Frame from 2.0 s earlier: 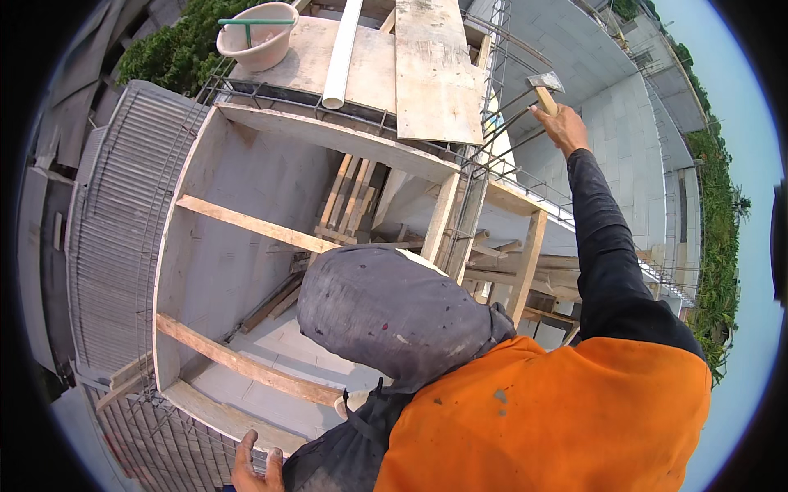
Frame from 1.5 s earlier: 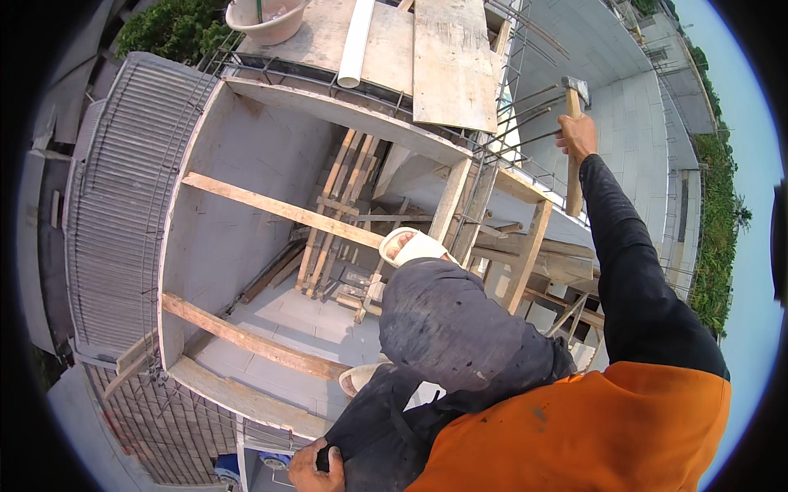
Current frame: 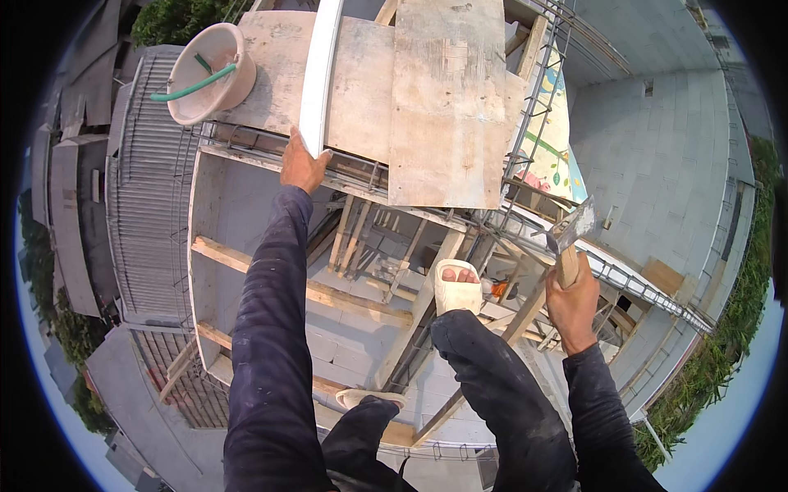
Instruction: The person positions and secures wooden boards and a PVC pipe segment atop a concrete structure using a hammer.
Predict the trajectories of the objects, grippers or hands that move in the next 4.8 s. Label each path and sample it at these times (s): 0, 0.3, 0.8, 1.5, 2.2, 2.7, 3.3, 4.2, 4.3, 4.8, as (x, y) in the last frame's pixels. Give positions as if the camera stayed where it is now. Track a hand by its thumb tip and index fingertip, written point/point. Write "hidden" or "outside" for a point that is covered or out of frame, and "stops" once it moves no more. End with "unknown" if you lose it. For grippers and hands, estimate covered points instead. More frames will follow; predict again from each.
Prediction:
hatchet hammer with wooden handle: (568, 263) (571, 264) (565, 261) (539, 255) (557, 281) (512, 193) (168, 27) (200, 8) (205, 3) outside
white PVC pipe segment: (320, 68) (314, 76) (327, 91) (312, 92) (312, 92) (312, 92) (316, 78) (418, 40) (462, 61) (570, 114)
left hand: (324, 152)/(292, 128) (322, 158)/(293, 137) (364, 168)/(339, 168) (241, 405)/(228, 393) (176, 84)/(183, 86) (199, 26)/(217, 39) (165, 6)/(167, 15) outside outside outside
right hand: (555, 273)/(565, 264) (554, 273)/(564, 265) (550, 274)/(562, 265) (535, 282)/(547, 264) (546, 291)/(559, 285) (483, 190)/(506, 207) (305, 93)/(345, 84) (396, 36)/(438, 45) (431, 50)/(476, 66) (555, 100)/(598, 102)

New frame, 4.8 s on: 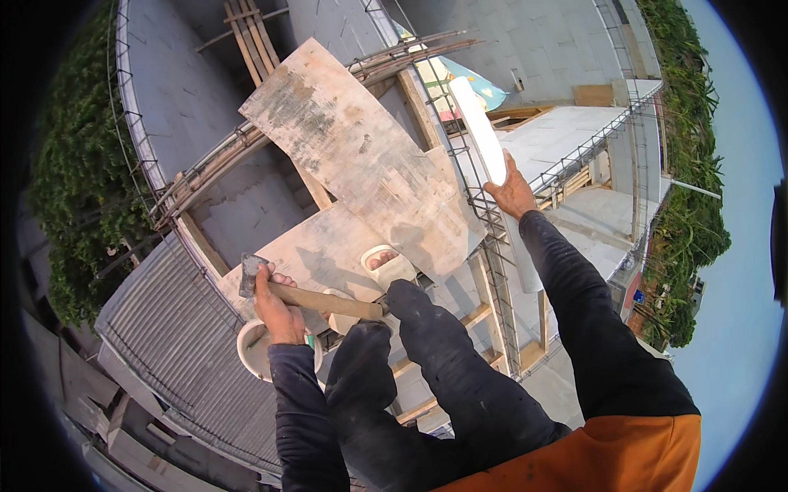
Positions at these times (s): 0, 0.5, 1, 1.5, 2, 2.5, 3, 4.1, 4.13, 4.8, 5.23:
hatchet hammer with wooden handle: (308, 298) (292, 228) (302, 206) (306, 198) (254, 215) (191, 289) (176, 325) (169, 349) (172, 342) (192, 306) (196, 323)
white PVC pipe segment: (496, 172) (475, 142) (479, 194) (467, 195) (473, 191) (455, 203) (443, 224) (441, 240) stops
plywood board with one white side: (367, 157) (367, 157) (356, 153) (357, 159) (317, 172) (266, 211) (261, 223) (206, 218) (206, 217) (187, 211) (147, 218)
left hand: (260, 267)/(273, 266) (272, 189)/(276, 192) (294, 160)/(294, 165) (297, 155)/(295, 156) (225, 173)/(226, 163) (138, 270)/(138, 252) (105, 311)/(102, 298) (115, 376)/(108, 355) (116, 371)/(110, 351) (143, 319)/(137, 313) (150, 331)/(146, 323)
right hand: (489, 185)/(508, 150) (464, 147)/(483, 118) (470, 204)/(481, 191) (459, 210)/(470, 194) (464, 206)/(478, 191) (454, 222)/(467, 204) (444, 241)/(453, 220) (391, 184)/(397, 167) (387, 178)/(393, 161) (344, 217)/(323, 174) (312, 242)/(279, 230)

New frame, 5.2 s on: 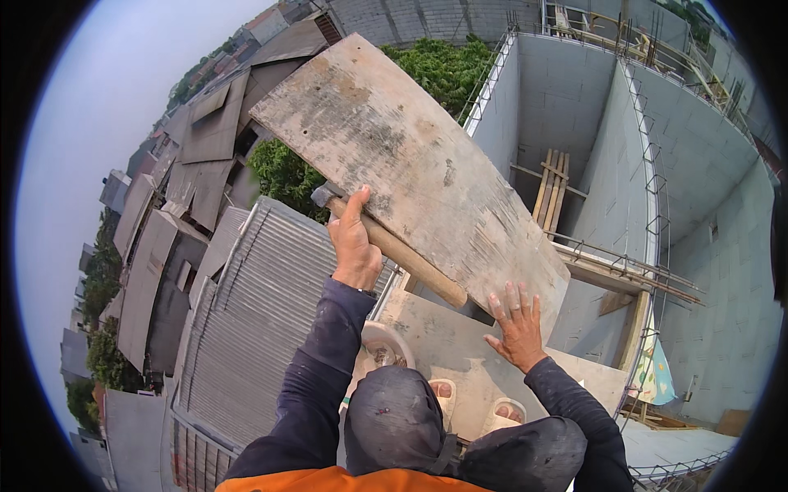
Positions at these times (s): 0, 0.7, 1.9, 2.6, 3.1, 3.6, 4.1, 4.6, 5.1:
hatchet hammer with wooden handle: (385, 242) (358, 240) (453, 351) (456, 355) (452, 318) (442, 321) (432, 327) (441, 325) (450, 302)
plywood board with one white side: (425, 178) (511, 177) (546, 272) (544, 279) (549, 281) (572, 285) (583, 292) (590, 266) hidden
left hand: (365, 188)/(364, 186) (329, 192)/(333, 193) (470, 316)/(471, 316) (487, 329)/(487, 327) (474, 285)/(476, 288) (468, 280)/(466, 280) (459, 287)/(455, 286) (462, 279)/(456, 292) (446, 247)/(458, 254)
right hand: (492, 339)/(492, 297) (640, 262)/(636, 232) (635, 234)/(655, 252) (615, 235)/(629, 240) (613, 248)/(629, 253) (598, 243)/(616, 249) (587, 247)/(607, 243) (643, 238)/(668, 238) unknown

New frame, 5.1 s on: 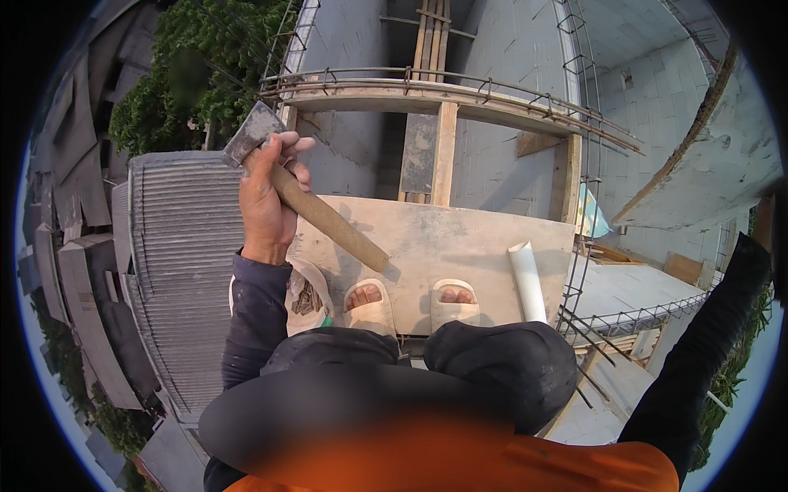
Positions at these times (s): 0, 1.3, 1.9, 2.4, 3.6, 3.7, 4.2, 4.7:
hatchet hammer with wooden handle: (303, 200) (337, 235) (340, 215) (348, 211) (324, 216) (319, 215) (323, 215) (351, 208)
plywood board with one white side: hidden (433, 135) (421, 135) (461, 143) (471, 141) (468, 141) (476, 147) (424, 132)
left hand: (275, 141)/(296, 142) (317, 195)/(321, 194) (314, 176)/(320, 176) (316, 163)/(315, 165) (284, 171)/(294, 174) (280, 169)/(289, 173) (285, 167)/(293, 170) (320, 166)/(323, 170)

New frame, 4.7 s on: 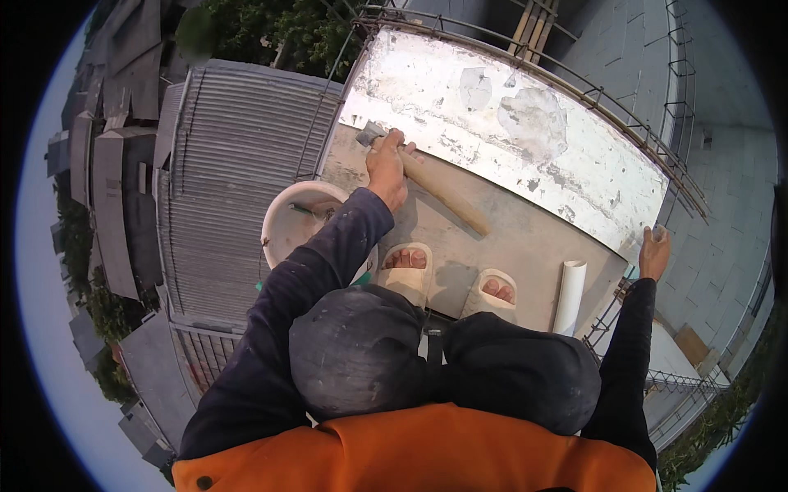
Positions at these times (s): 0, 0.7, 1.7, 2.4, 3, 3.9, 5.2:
hatchet hammer with wooden handle: (422, 178) (513, 185) (496, 194) (600, 233) (656, 256) (599, 310) (641, 266)
plywood board with one white side: (511, 129) (494, 121) (496, 119) (551, 146) (553, 147) (553, 159) (546, 153)
left hand: (405, 131)/(406, 134) (342, 128)/(344, 85) (359, 129)/(362, 93) (485, 154)/(524, 123) (520, 189)/(553, 135) (527, 204)/(549, 166) (536, 187)/(550, 124)
right hand: (645, 230)/(654, 230) (524, 213)/(535, 193) (506, 213)/(521, 199) (606, 244)/(587, 246) (656, 248)/(646, 255) (608, 312)/(590, 309) (640, 265)/(633, 281)

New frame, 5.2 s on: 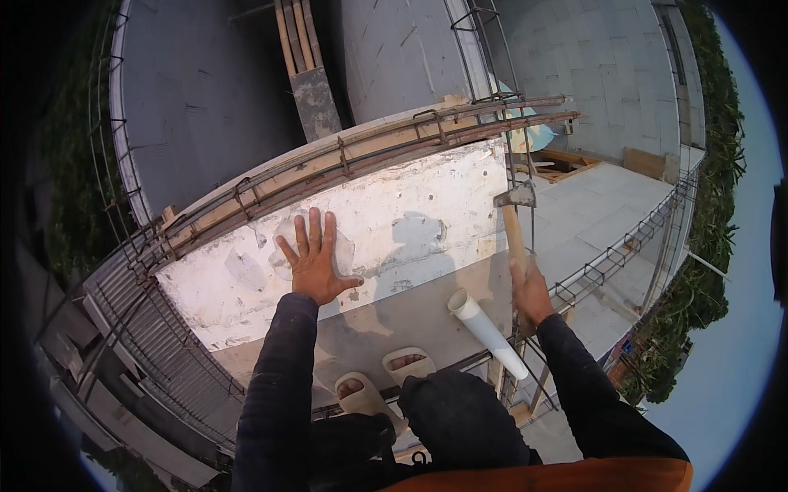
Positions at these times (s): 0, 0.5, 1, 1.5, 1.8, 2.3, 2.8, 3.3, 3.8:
hatchet hammer with wooden handle: (517, 252) (529, 244) (527, 238) (525, 231) (528, 232) (553, 200) (468, 20) (467, 53) (459, 65)
plywood board with one white side: (345, 244) (327, 253) (354, 232) stops
left hand: (359, 285)/(325, 216) (360, 281)/(330, 209) (353, 276)/(321, 208) (408, 212)/(391, 161) (429, 202)/(400, 157) (439, 194)/(405, 160) (442, 192)/(410, 164) stops
right hand: (513, 261)/(517, 267) (524, 250)/(532, 260) (526, 243)/(534, 253) (530, 246)/(540, 250) (535, 251)/(543, 249) (546, 208)/(545, 213) (475, 0)/(479, 9) (442, 26)/(448, 39) (428, 35)/(434, 46)

